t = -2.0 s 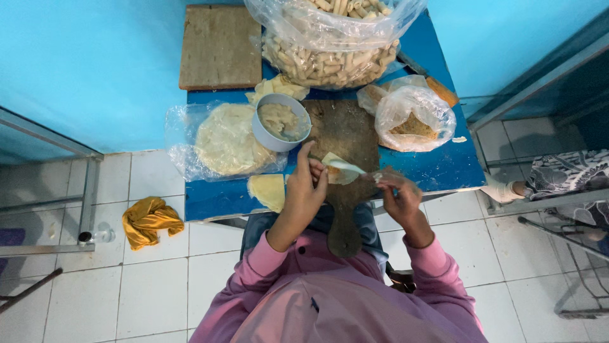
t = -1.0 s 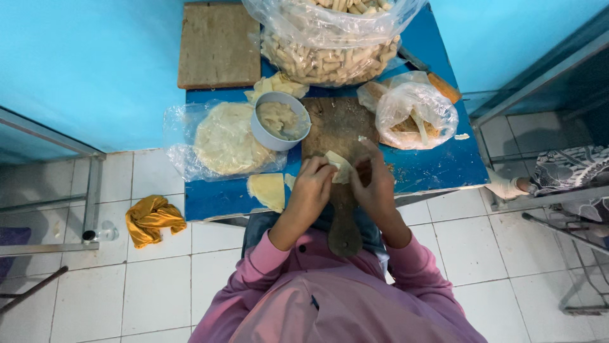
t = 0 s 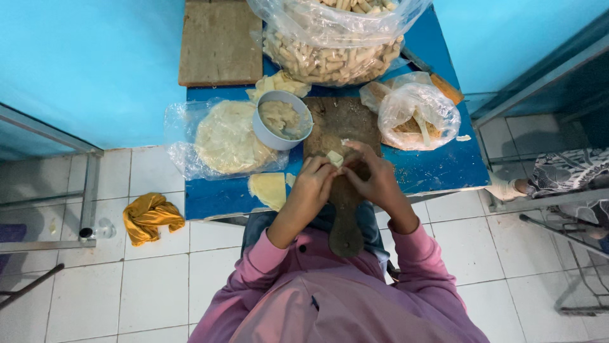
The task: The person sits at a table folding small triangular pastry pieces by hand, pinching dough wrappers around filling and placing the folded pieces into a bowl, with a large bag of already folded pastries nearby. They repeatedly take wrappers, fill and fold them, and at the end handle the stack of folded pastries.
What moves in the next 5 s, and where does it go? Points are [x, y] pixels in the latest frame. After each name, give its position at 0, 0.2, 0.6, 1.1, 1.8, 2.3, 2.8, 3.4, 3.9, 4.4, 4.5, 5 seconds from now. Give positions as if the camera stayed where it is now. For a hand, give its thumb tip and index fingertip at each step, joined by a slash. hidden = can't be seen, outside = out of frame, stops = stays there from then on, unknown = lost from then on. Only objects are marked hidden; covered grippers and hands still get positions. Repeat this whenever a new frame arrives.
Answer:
pale triangular pastry wrapper: [335, 160] [335, 160] [334, 157] [335, 156] [330, 156] [331, 148] [362, 37] hidden hidden hidden hidden hidden
pale triangular pastry wrapper: hidden hidden hidden hidden hidden hidden hidden hidden hidden [297, 164] [284, 164] [319, 172]
small stack of cut wrappers: [268, 190] [268, 190] [268, 190] [268, 190] [268, 190] [269, 186] [271, 187] [302, 177] [305, 176] [304, 177] [298, 174] [281, 175]
left hand: [335, 175]/[336, 169] [332, 172]/[336, 164] [331, 173]/[334, 167] [329, 165]/[332, 162] [324, 160]/[326, 151] [286, 213]/[285, 196] [276, 198]/[275, 193] [301, 162]/[297, 161] [300, 168]/[305, 168] [295, 166]/[291, 161] [283, 162]/[278, 158] [320, 160]/[317, 149]
right hand: [345, 172]/[347, 143] [344, 171]/[343, 146] [344, 170]/[339, 143] [344, 168]/[338, 145] [340, 162]/[334, 138] [336, 155]/[332, 127] [390, 64]/[404, 19] [365, 158]/[366, 140] [311, 174]/[324, 139] [313, 172]/[324, 135] [307, 179]/[313, 143] [352, 161]/[362, 136]

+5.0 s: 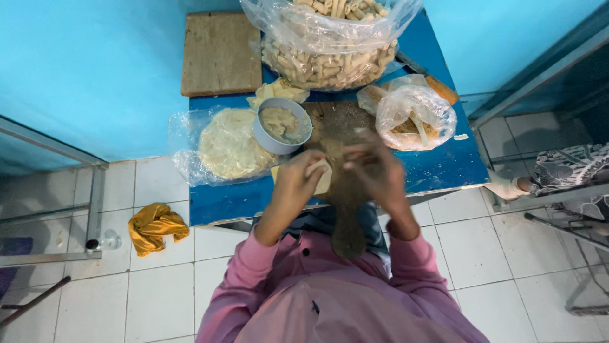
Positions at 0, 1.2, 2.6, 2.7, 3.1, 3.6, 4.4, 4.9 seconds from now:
small white plastic spoon: [421, 129] [421, 129] [421, 129] [421, 129] [419, 130] [425, 130] [431, 130] [359, 162]
pale triangular pastry wrapper: [320, 175] [349, 168] [340, 169] [340, 168] [344, 170] [338, 171] stops
left hand: [321, 164]/[318, 153] [347, 190]/[349, 180] [329, 174]/[326, 166] [328, 172]/[325, 166] [330, 167]/[328, 164] [323, 168]/[321, 165] [323, 173]/[320, 161] [321, 173]/[319, 159]
right hand: [352, 163]/[361, 138] [313, 142]/[307, 133] [355, 169]/[342, 152] [356, 173]/[344, 152] [415, 139]/[427, 130] [432, 135]/[440, 123] [447, 139]/[465, 132] [389, 162]/[401, 148]

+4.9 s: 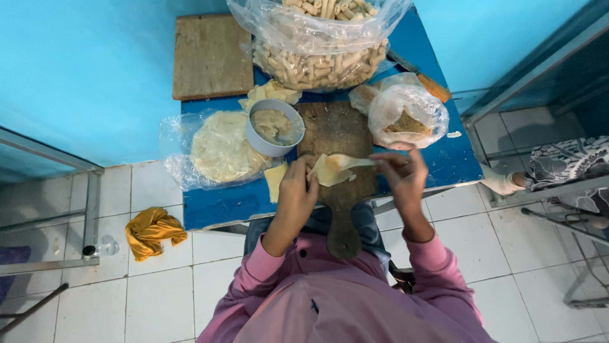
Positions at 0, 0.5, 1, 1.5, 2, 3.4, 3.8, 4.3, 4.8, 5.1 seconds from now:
small white plastic spoon: [354, 162] [342, 177] [421, 136] [423, 129] [423, 132] [409, 129] stops
left hand: [316, 174]/[313, 160] [315, 171]/[311, 158] [316, 173]/[312, 157] [317, 172]/[314, 157] [317, 174]/[314, 158] [324, 178]/[325, 169] [325, 182]/[329, 172] [324, 183]/[328, 175] [324, 179]/[326, 173] [322, 175]/[325, 167]
right hand: [384, 161]/[395, 147] [371, 192]/[364, 188] [438, 150]/[448, 149] [444, 131]/[458, 122] [452, 135]/[468, 129] [350, 176]/[360, 153] [342, 176]/[355, 148] [339, 186]/[338, 167] [338, 177]/[336, 153] [336, 171]/[332, 148]

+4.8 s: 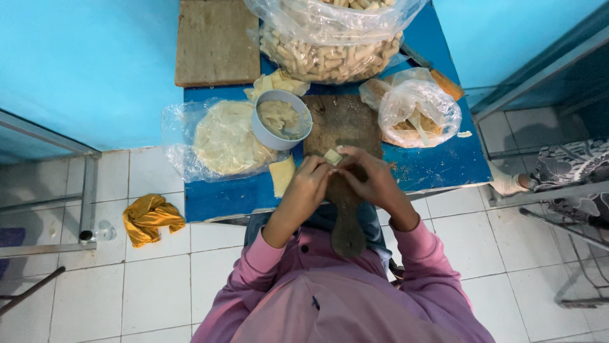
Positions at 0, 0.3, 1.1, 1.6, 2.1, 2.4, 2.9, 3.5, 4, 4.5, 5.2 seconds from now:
pale triangular pastry wrapper: [333, 158] [331, 157] [332, 153] [329, 154] [335, 144] [361, 34] hidden hidden hidden hidden hidden
pale triangular pastry wrapper: hidden hidden hidden hidden hidden hidden hidden hidden [296, 175] [312, 191] [357, 156]
small stack of cut wrappers: [282, 175] [282, 175] [282, 175] [282, 175] [284, 170] [286, 171] [288, 172] [290, 169] [278, 175] [283, 178] [291, 183]
left hand: [329, 174]/[331, 168] [326, 170]/[330, 162] [323, 164]/[328, 158] [320, 164]/[326, 151] [298, 198]/[293, 183] [295, 192]/[289, 182] [284, 180]/[285, 177] [291, 180]/[288, 169] [265, 175]/[263, 165] [309, 178]/[306, 157] [359, 175]/[354, 149]
right hand: [342, 173]/[342, 148] [341, 167]/[338, 143] [339, 162]/[334, 138] [337, 157]/[333, 134] [334, 152]/[328, 123] [377, 61]/[384, 21] [315, 168]/[311, 157] [296, 187]/[303, 154] [307, 174]/[310, 148] [323, 181]/[324, 140] [367, 154]/[369, 129]

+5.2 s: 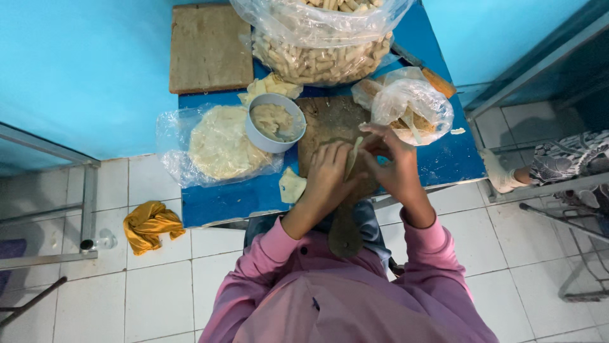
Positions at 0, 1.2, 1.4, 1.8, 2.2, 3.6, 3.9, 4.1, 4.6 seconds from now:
small white plastic spoon: [411, 124] [411, 124] [411, 124] [411, 124] [411, 127] [427, 135] [362, 152] [347, 156] [349, 154]
pale triangular pastry wrapper: [353, 156] [338, 158] [336, 157] [332, 158] stops
left hand: [355, 175]/[349, 150] [318, 175]/[324, 164] [318, 176]/[324, 164] [313, 175]/[319, 163] [313, 171]/[317, 160] [315, 168]/[313, 157] stops
right hand: [362, 153]/[363, 129] [315, 135]/[302, 128] [343, 137]/[328, 128] [348, 160]/[334, 146] [412, 137]/[428, 125] [453, 139]/[473, 136] [391, 153]/[407, 143] [375, 156]/[387, 152] [375, 158]/[388, 157]

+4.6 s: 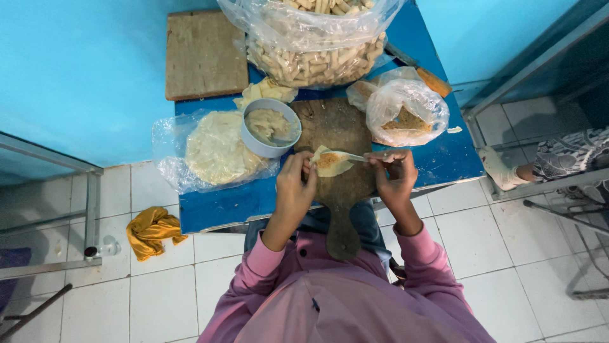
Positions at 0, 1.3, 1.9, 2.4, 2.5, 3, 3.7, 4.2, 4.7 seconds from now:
small white plastic spoon: [346, 155] [419, 126] stops
left hand: [313, 166]/[312, 156] [320, 164]/[317, 153] [321, 170]/[324, 163] [321, 171]/[324, 163] [319, 173]/[324, 164] [322, 172]/[323, 160] [324, 177]/[326, 166] [321, 166]/[323, 159] [319, 168]/[324, 161]
right hand: [373, 159]/[386, 157] [427, 137]/[446, 128] [345, 163]/[358, 148] [333, 178]/[341, 159] [337, 180]/[341, 161] [337, 171]/[345, 160] [335, 168]/[342, 153] [333, 165]/[336, 151] [331, 164]/[337, 147]

